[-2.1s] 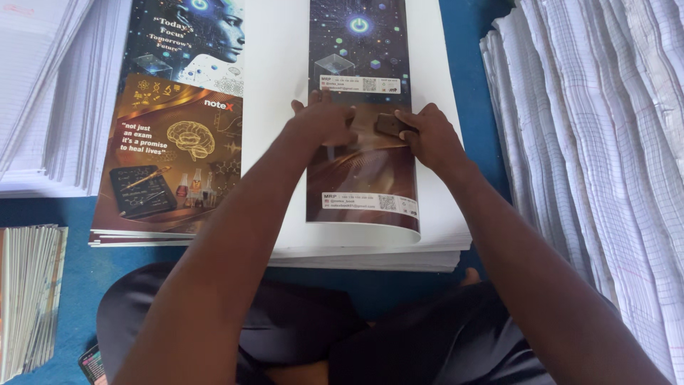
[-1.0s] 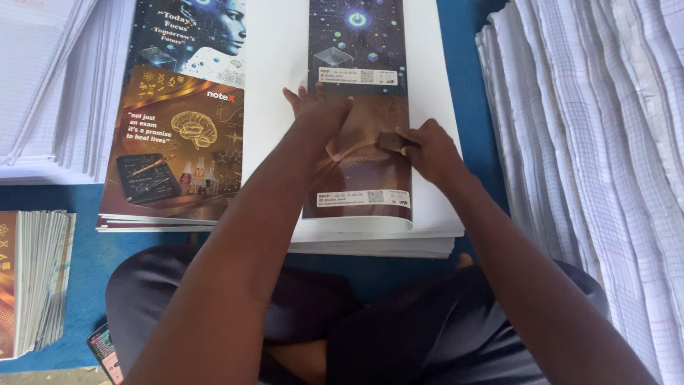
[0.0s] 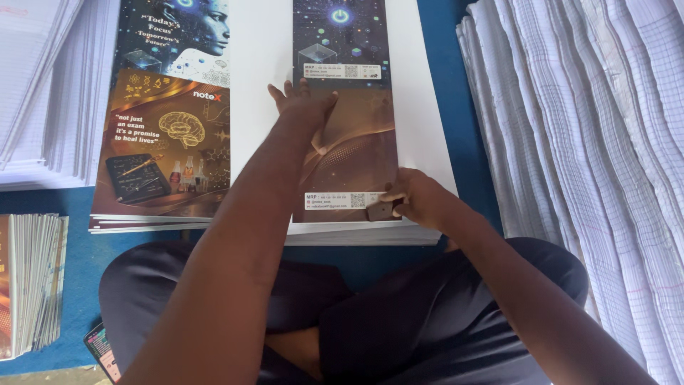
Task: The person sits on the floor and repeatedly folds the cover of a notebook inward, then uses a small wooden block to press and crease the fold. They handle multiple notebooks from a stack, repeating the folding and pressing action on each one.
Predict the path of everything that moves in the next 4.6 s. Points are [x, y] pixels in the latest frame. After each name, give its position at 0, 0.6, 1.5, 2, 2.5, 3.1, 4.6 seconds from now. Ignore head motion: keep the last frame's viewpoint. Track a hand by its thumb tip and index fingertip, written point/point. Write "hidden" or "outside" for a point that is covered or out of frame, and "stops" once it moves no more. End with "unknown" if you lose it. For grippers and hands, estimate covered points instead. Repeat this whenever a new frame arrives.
small dark wooden block: [385, 211] [399, 170] [437, 161] [458, 155] stops
brown and blue notebook cover sheet: [344, 90] [344, 86] [345, 86] [345, 82] [332, 78] [297, 74] [142, 69]
left hand: [323, 157]/[337, 93] [323, 155]/[330, 96] [320, 156]/[326, 99] [356, 156]/[341, 135] [383, 158]/[369, 120] [303, 117]/[301, 65] [77, 134]/[57, 94]
right hand: [394, 213]/[378, 196] [413, 179]/[407, 164] [425, 134]/[434, 120] [391, 138]/[392, 134] [392, 123]/[372, 130] [382, 137]/[376, 145] [381, 146]/[377, 144]

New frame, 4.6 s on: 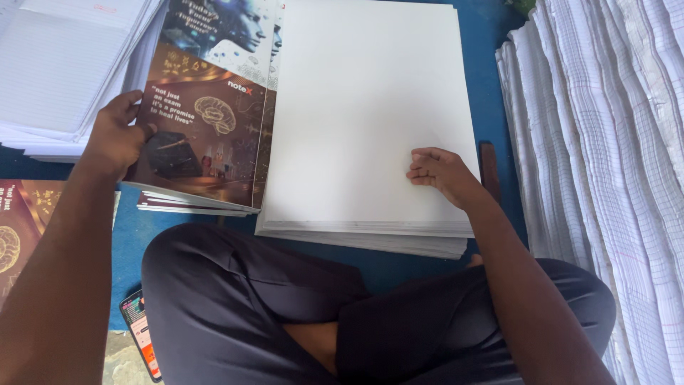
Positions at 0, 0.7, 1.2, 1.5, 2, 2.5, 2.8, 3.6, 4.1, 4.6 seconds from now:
brown and blue notebook cover sheet: [212, 77] [225, 80] [230, 80] stops
brown and blue notebook cover sheet: [371, 107] [371, 107] [374, 100] [375, 100] [380, 96] [380, 97] [389, 97] [407, 95] [412, 94] [414, 85]
left hand: [152, 129]/[142, 95] [205, 132]/[192, 108] [293, 170]/[281, 145] [296, 173]/[281, 145] [281, 153]/[263, 140] [285, 159]/[274, 141] [294, 161]/[287, 142] [329, 163]/[318, 141] [336, 163]/[325, 148] [332, 161]/[339, 146]
right hand: [417, 155]/[412, 156] [426, 154]/[425, 150] [455, 160]/[478, 153] [462, 159]/[479, 152] [471, 149]/[481, 144] [473, 150]/[477, 142] [487, 143]/[488, 133] [495, 106]/[488, 93] [426, 135]/[441, 107] [397, 148]/[411, 118]

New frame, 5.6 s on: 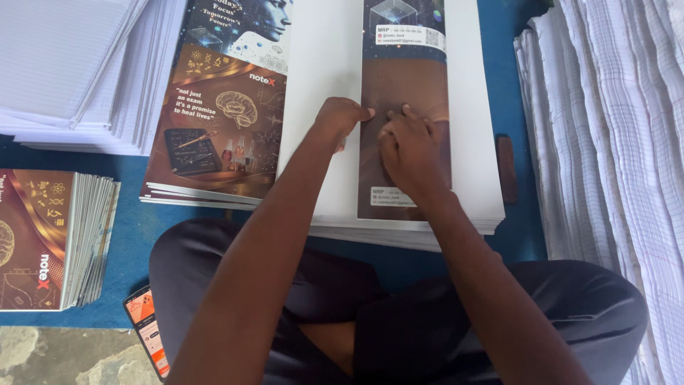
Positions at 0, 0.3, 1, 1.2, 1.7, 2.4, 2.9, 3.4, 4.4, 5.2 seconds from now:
brown and blue notebook cover sheet: [405, 64] [400, 58] [399, 54] [395, 56] [388, 67] [388, 72] [389, 78] [389, 80] [388, 86] [387, 90]
left hand: [374, 111]/[363, 119] [368, 105]/[356, 119] [367, 102]/[341, 105] [362, 109]/[334, 108] [354, 114]/[329, 108] [351, 117]/[330, 110] [350, 118]/[331, 108] [342, 111]/[335, 106] [377, 122]/[376, 92] [385, 104]/[377, 83]
right hand: [387, 136]/[385, 135] [424, 107]/[415, 112] [428, 77]/[439, 55] [426, 77]/[435, 55] [413, 86]/[424, 63] [407, 93]/[419, 66] [406, 99]/[418, 73] [405, 102]/[418, 76] [400, 109]/[412, 84] [392, 110]/[412, 77]

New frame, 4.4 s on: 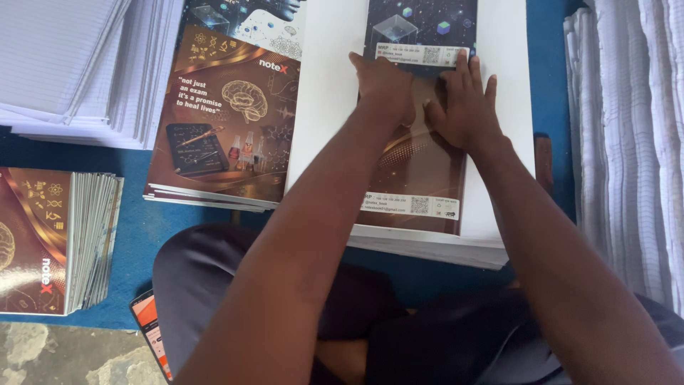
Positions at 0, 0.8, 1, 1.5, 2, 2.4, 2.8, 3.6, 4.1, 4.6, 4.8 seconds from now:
small dark wooden block: [543, 166] [543, 166] [543, 166] [543, 166] [553, 168] [558, 101] [477, 107] [471, 102] [472, 67] [471, 34] [474, 22]
left hand: [402, 120]/[402, 85] [412, 98]/[403, 72] [408, 114]/[408, 68] [422, 92]/[412, 70] [408, 109]/[408, 75] [408, 96]/[406, 77] [403, 94]/[407, 76] [413, 85]/[396, 74] [414, 79]/[390, 70] [413, 84]/[409, 77] [408, 112]/[414, 76]
right hand: [429, 104]/[444, 74] [419, 105]/[444, 66] [440, 93]/[445, 73] [546, 133]/[554, 117] [547, 159]/[552, 157] [552, 114]/[554, 96] [471, 120]/[464, 91] [466, 118]/[463, 87] [467, 90]/[465, 58] [471, 65]/[479, 34] [471, 50]/[478, 27]

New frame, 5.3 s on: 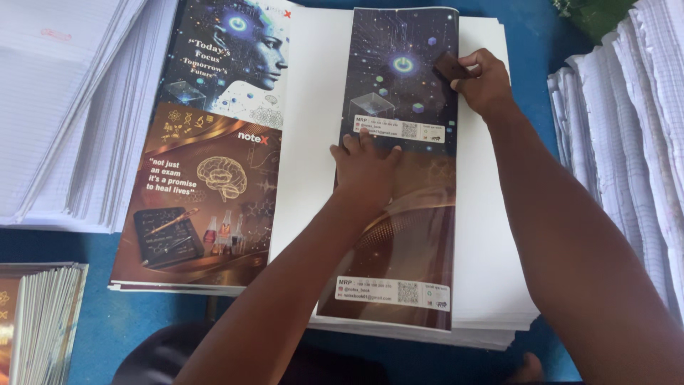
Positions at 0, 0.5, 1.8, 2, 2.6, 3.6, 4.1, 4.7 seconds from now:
small dark wooden block: [452, 70] [458, 40] [450, 102] [448, 117] [444, 156] [444, 218] [445, 231] [442, 270]
right hand: [454, 83]/[460, 64] [458, 53]/[467, 37] [452, 117]/[454, 96] [449, 132]/[454, 111] [446, 169]/[449, 147] [450, 229]/[447, 209] [453, 236]/[447, 220] [448, 272]/[441, 262]

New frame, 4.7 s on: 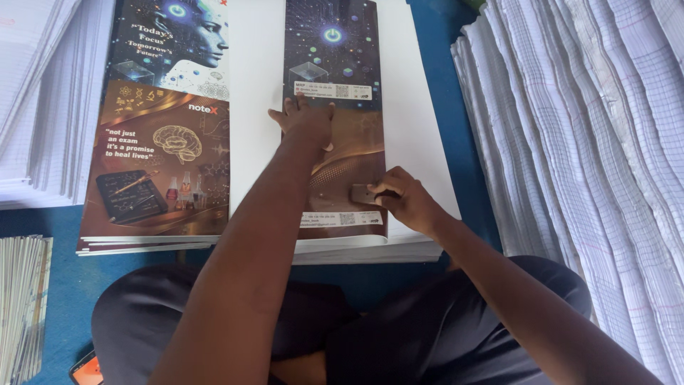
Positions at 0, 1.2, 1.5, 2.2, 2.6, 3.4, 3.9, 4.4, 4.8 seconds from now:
small dark wooden block: [370, 195] [372, 237] [372, 240] [373, 184] [377, 156] [372, 98] [374, 68] [376, 39] [376, 24]
left hand: [327, 149]/[332, 105] [328, 149]/[330, 105] [329, 150]/[330, 105] [325, 148]/[327, 101] [326, 146]/[328, 99] [322, 147]/[327, 103] [323, 148]/[326, 100] [325, 134]/[326, 97] [326, 142]/[326, 100]
right hand: [376, 199]/[370, 192] [383, 238]/[376, 234] [383, 243]/[376, 238] [383, 191]/[377, 175] [382, 163]/[382, 148] [378, 106]/[380, 91] [379, 76]/[381, 64] [380, 48]/[384, 38] [379, 32]/[384, 24]

